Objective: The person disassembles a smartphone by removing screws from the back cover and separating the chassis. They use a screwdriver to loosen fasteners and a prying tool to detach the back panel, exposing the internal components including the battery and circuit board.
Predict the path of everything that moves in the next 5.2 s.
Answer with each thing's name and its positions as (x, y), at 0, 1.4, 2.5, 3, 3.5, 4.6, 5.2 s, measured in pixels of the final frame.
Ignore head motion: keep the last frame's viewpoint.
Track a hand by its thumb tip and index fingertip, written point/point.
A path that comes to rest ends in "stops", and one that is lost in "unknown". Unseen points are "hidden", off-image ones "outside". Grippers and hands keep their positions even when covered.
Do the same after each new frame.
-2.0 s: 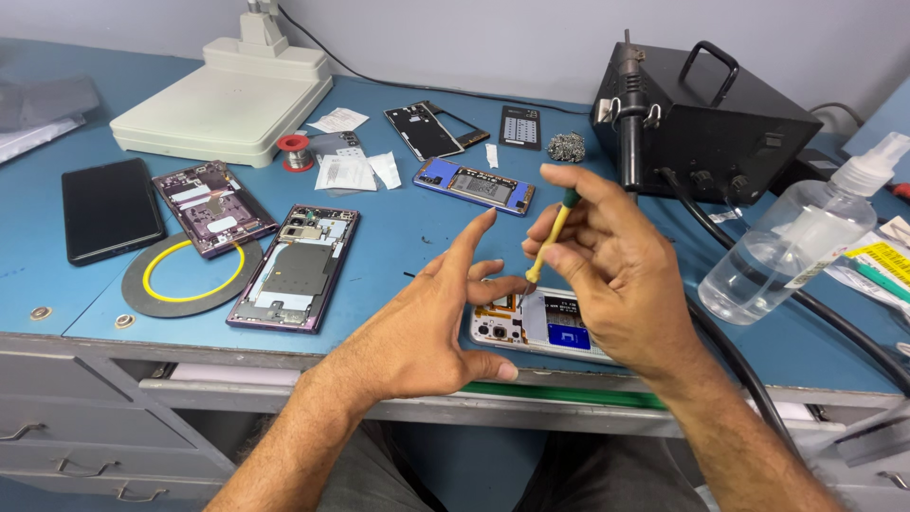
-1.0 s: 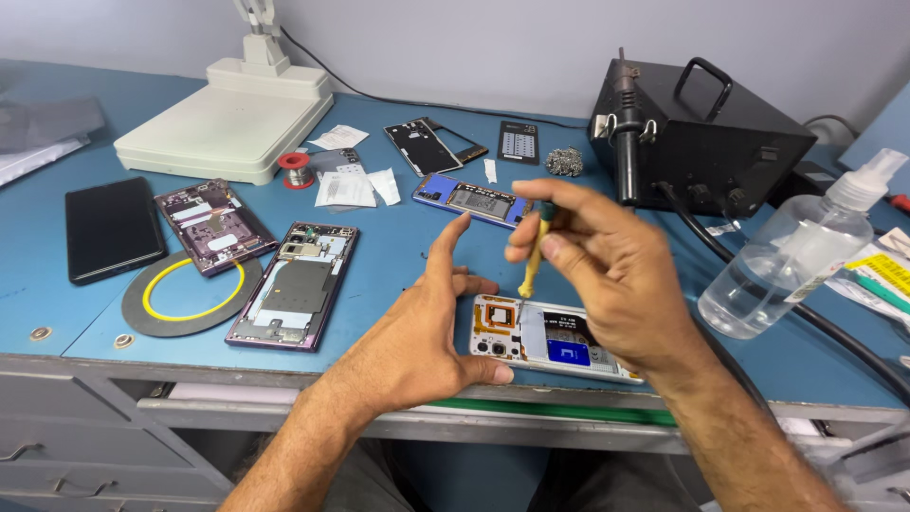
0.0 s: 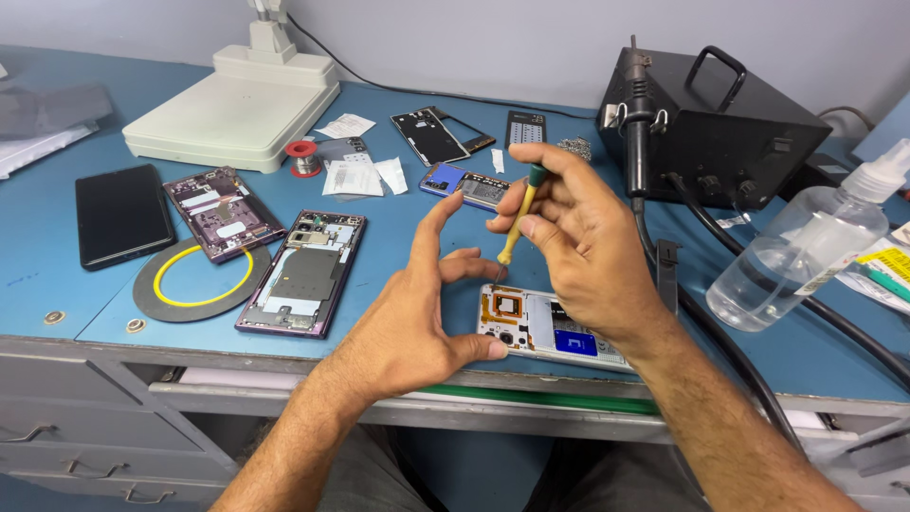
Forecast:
yellow screwdriver with green cap: (519, 220) (498, 229) (533, 200) (560, 204) stops
smartphone with blue battery sticker: (555, 327) (557, 333) (564, 333) (545, 312) (567, 264) (474, 215) (478, 203)
white phone midframe: (555, 327) (557, 333) (564, 333) (545, 312) hidden hidden hidden
left hand: (504, 356)/(453, 193) (502, 368)/(454, 201) (505, 363)/(453, 201) (497, 331)/(429, 174) (437, 216)/(397, 190) (498, 181)/(491, 199) (494, 167)/(469, 174)
right hand: (523, 219)/(508, 154) (499, 223)/(478, 175) (533, 202)/(526, 130) (552, 379)/(534, 290) (576, 246)/(564, 249) (527, 239)/(500, 240) (522, 235)/(508, 251)

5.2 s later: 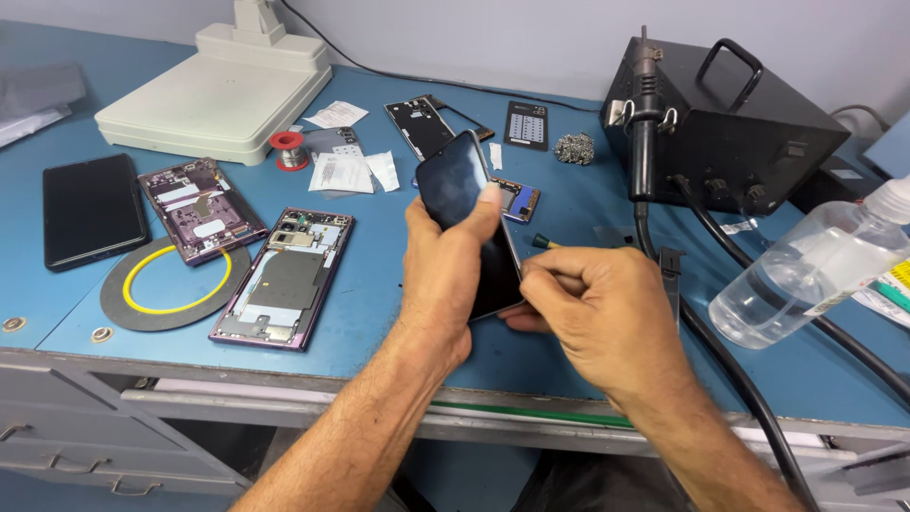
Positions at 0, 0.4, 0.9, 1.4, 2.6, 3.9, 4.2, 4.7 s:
smartphone with blue battery sticker: (473, 228) (497, 246) (478, 223) (496, 227) (508, 282) (500, 286) stops
left hand: (492, 190)/(465, 190) (502, 206)/(478, 210) (508, 233)/(450, 182) (516, 268)/(464, 162) (462, 315)/(527, 242) (439, 302)/(521, 240) (448, 303)/(526, 244) (448, 302)/(501, 216)
right hand: (523, 268)/(507, 282) (520, 192)/(522, 205) (532, 135)/(514, 131) (535, 152)/(522, 145) (570, 271)/(559, 272) (583, 276)/(591, 287) (577, 282)/(569, 289) (557, 280)/(547, 273)

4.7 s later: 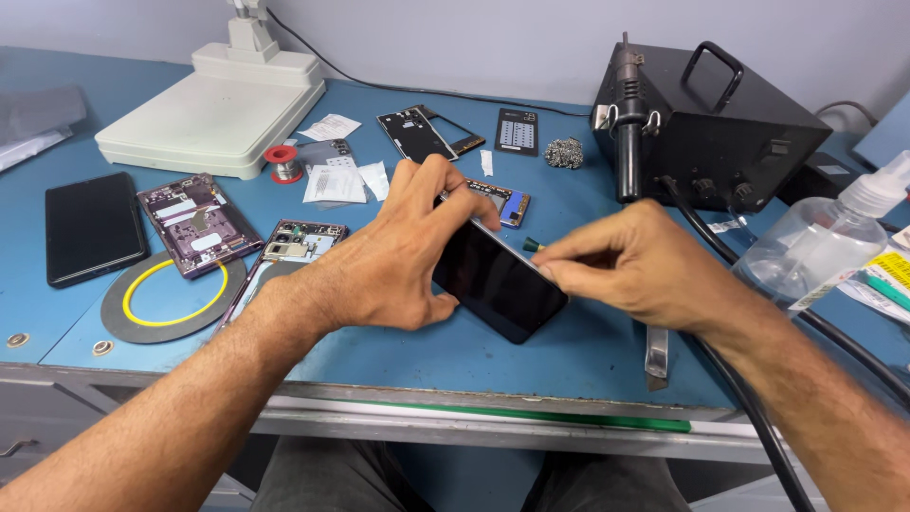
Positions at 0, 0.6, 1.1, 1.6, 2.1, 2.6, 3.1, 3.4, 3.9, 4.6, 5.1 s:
smartphone with blue battery sticker: (493, 274) (500, 273) (495, 246) (466, 240) (461, 246) (477, 279) (467, 273) (461, 261) (461, 263) (448, 273) (432, 254)
white phone midframe: hidden hidden hidden (467, 241) (460, 246) (476, 280) (464, 275) (460, 263) (460, 264) (465, 246) (573, 245)
left hand: (445, 298)/(492, 214) (443, 289)/(510, 141) (463, 269)/(476, 124) (457, 282)/(472, 215) (478, 290)/(434, 180) (486, 301)/(488, 226) (466, 287)/(470, 220) (471, 281)/(453, 205) (481, 291)/(441, 203) (472, 310)/(453, 226) (406, 254)/(411, 189)
right hand: (548, 273)/(539, 268) (469, 187)/(502, 223) (558, 227)/(524, 282) (493, 311)/(528, 220) (521, 271)/(521, 248) (516, 312)/(519, 303) (559, 247)/(544, 244) (524, 283)/(519, 270) (514, 287)/(506, 275) (514, 326)/(548, 213) (588, 292)/(641, 218)

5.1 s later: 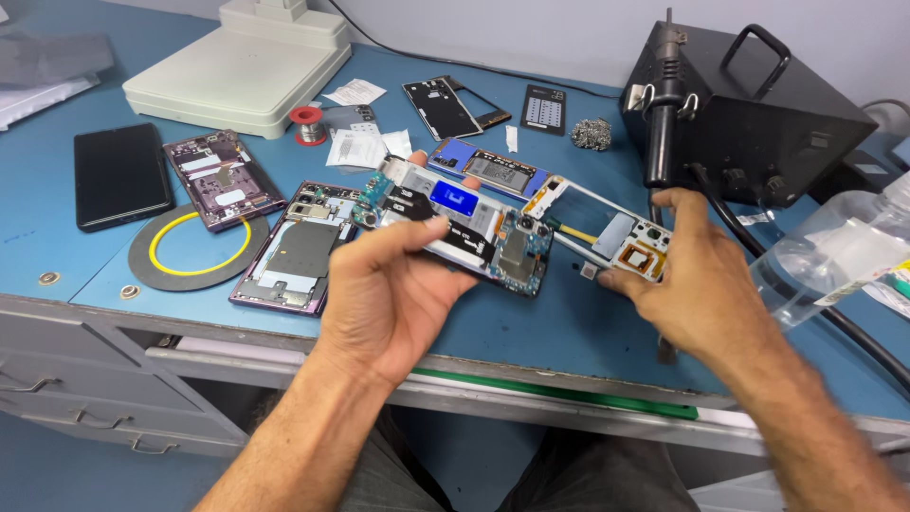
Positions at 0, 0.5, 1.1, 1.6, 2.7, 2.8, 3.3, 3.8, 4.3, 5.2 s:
yellow screwdriver with green cap: (576, 233) (576, 233) (576, 233) (576, 233) (576, 233) (576, 233) (576, 233) (573, 182) (628, 206) (632, 231)
smartphone with blue battery sticker: (455, 226) (519, 229) (523, 358) (544, 341) (530, 325) (530, 325) (519, 322) (509, 319) (498, 313) (500, 319)
flat metal prying blade: (665, 350) (665, 350) (665, 350) (665, 350) (663, 302) stops
left hand: (432, 222)/(439, 159) (396, 181)/(476, 195) (540, 353)/(546, 359) (578, 388)/(576, 391) (461, 223)/(482, 207) (488, 235)/(494, 199) (503, 372)/(505, 231) (501, 349)/(490, 225) (536, 317)/(565, 218) (538, 325)/(565, 222)
right hand: (607, 278)/(667, 207) (588, 221)/(575, 218) (539, 279)/(525, 280) (600, 393)/(591, 321) (665, 276)/(670, 265) (669, 276)/(676, 268) (679, 215)/(668, 197) (577, 194)/(586, 179) (636, 216)/(659, 147) (612, 248)/(627, 184)

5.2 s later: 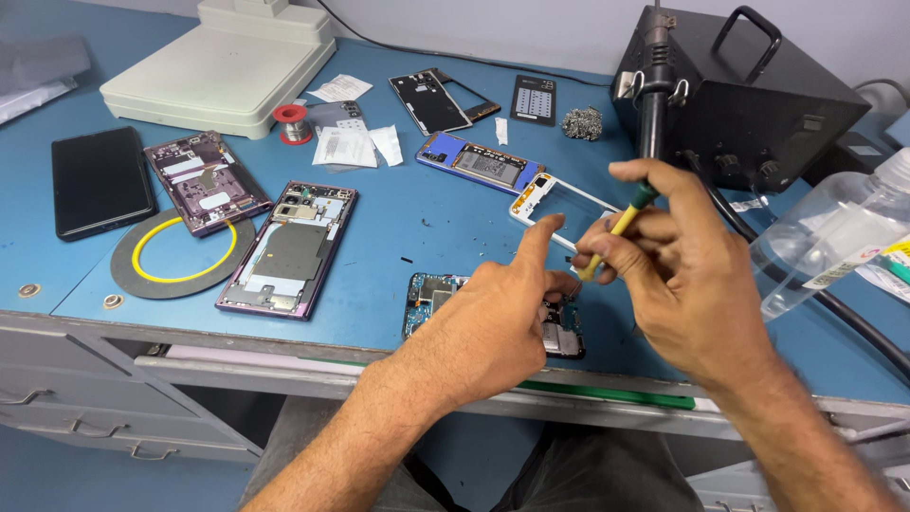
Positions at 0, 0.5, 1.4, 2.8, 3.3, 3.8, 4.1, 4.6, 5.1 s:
yellow screwdriver with green cap: (614, 235) (607, 235) (608, 225) (606, 203) (455, 217) (403, 235) (399, 237) (393, 240) (378, 245)
smartphone with blue battery sticker: (492, 316) (492, 313) (462, 308) (493, 315) (503, 322) (483, 318) stops
left hand: (530, 322)/(555, 214) (557, 306)/(549, 201) (571, 315)/(542, 170) (458, 325)/(410, 163) (479, 360)/(425, 180) (441, 364)/(391, 186) (437, 367)/(392, 191) (435, 361)/(390, 187) (439, 356)/(395, 188)
right hand: (604, 241)/(618, 174) (599, 245)/(590, 176) (611, 226)/(606, 164) (616, 199)/(633, 134) (501, 202)/(502, 135) (461, 223)/(454, 155) (459, 226)/(452, 157) (455, 227)/(448, 160) (437, 244)/(415, 172)

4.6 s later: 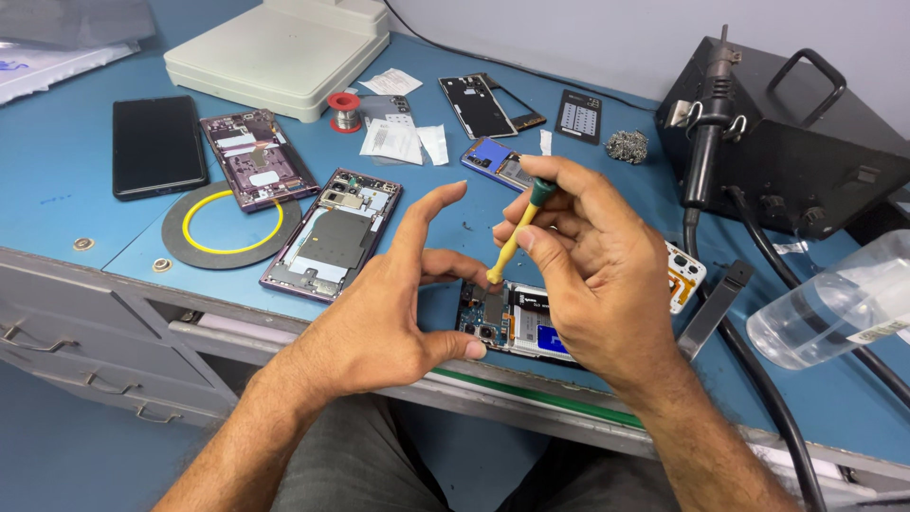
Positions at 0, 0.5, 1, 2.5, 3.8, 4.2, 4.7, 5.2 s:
yellow screwdriver with green cap: (518, 235) (503, 238) (510, 240) (566, 224) (751, 277) (727, 316) (657, 314) hidden
smartphone with blue battery sticker: (533, 324) (531, 317) (531, 321) (553, 326) (556, 320) (556, 320) (555, 321) (543, 315)
left hand: (483, 359)/(459, 185) (486, 354)/(462, 186) (489, 335)/(466, 188) (477, 306)/(494, 190) (498, 231)/(496, 187) (486, 326)/(486, 204) (486, 346)/(509, 206) (477, 347)/(526, 208)
right hand: (522, 231)/(525, 166) (503, 245)/(494, 173) (490, 247)/(492, 182) (578, 215)/(585, 143) (765, 269)/(802, 212) (735, 325)/(777, 311) (662, 327)/(668, 305) (546, 328)/(544, 311)

